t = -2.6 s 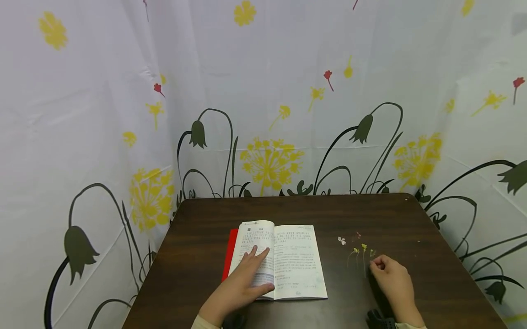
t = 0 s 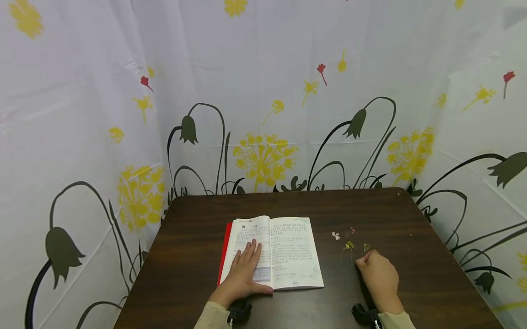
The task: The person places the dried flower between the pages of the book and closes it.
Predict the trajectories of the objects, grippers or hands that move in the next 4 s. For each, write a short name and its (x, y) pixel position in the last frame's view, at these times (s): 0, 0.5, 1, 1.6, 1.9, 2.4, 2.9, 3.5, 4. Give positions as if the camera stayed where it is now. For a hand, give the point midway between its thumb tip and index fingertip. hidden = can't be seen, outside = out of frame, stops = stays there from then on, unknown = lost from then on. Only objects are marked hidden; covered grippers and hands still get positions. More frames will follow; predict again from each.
yellow dried flower: (352, 249) (357, 245) (344, 235) (286, 223) (279, 231) (273, 240) stops
right hand: (353, 263) (353, 260) (337, 252) (278, 242) (275, 248) (267, 249) (263, 244) (265, 243) (287, 259)

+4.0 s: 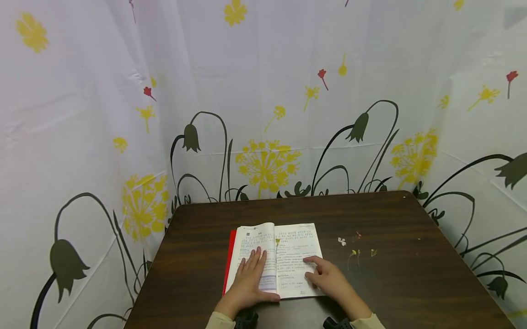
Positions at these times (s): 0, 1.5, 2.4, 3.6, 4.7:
right hand: (293, 266) (305, 269) (301, 265) (276, 284) (267, 302)

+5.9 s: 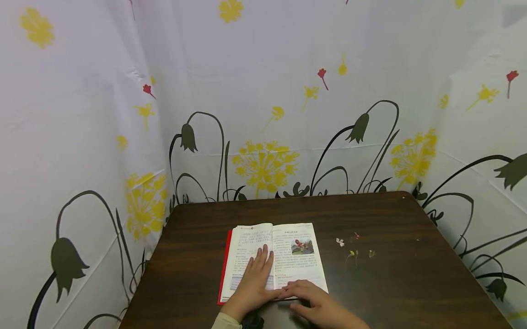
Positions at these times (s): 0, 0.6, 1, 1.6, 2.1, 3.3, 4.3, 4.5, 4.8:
thin dried flower sprig: (357, 258) (357, 258) (357, 258) (359, 255) (354, 258) (362, 249) (356, 245) (347, 242) (308, 249)
right hand: (275, 299) (334, 263) (344, 263) (347, 265) (348, 265) (354, 261) (345, 251) (336, 251) (300, 258)

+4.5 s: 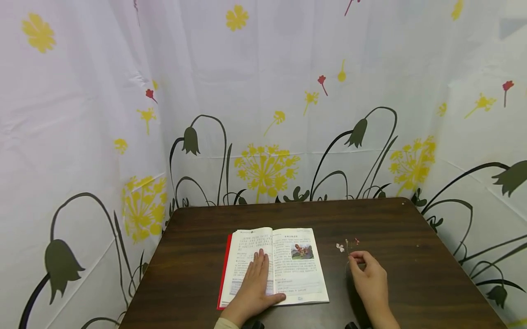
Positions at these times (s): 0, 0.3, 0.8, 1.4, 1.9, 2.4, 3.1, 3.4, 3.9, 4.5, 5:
thin dried flower sprig: (348, 247) (308, 253) (281, 258) (276, 262) stops
right hand: (336, 255) (300, 262) (272, 264) (270, 266) (268, 271) (268, 272) (295, 285) (304, 287) (304, 286) (299, 280) (304, 269)

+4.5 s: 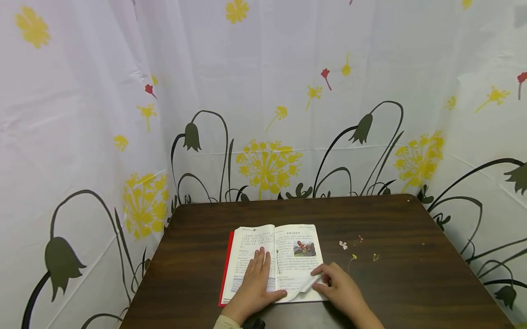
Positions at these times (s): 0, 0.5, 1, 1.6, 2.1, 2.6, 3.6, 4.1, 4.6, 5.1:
right hand: (301, 279) (307, 267) (305, 274) (307, 265) (296, 261) (277, 279) (264, 301) (264, 301) (268, 302) (283, 292)

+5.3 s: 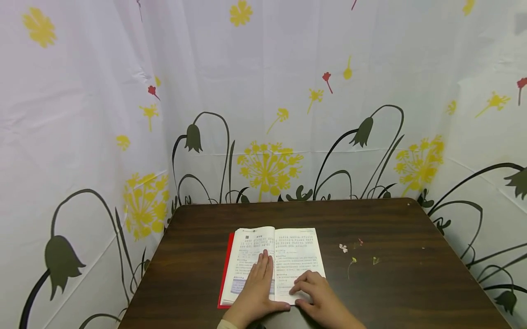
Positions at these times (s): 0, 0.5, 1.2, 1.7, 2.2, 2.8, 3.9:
right hand: (282, 295) (284, 293) (339, 265) (336, 265) (337, 266) (340, 267) (344, 268)

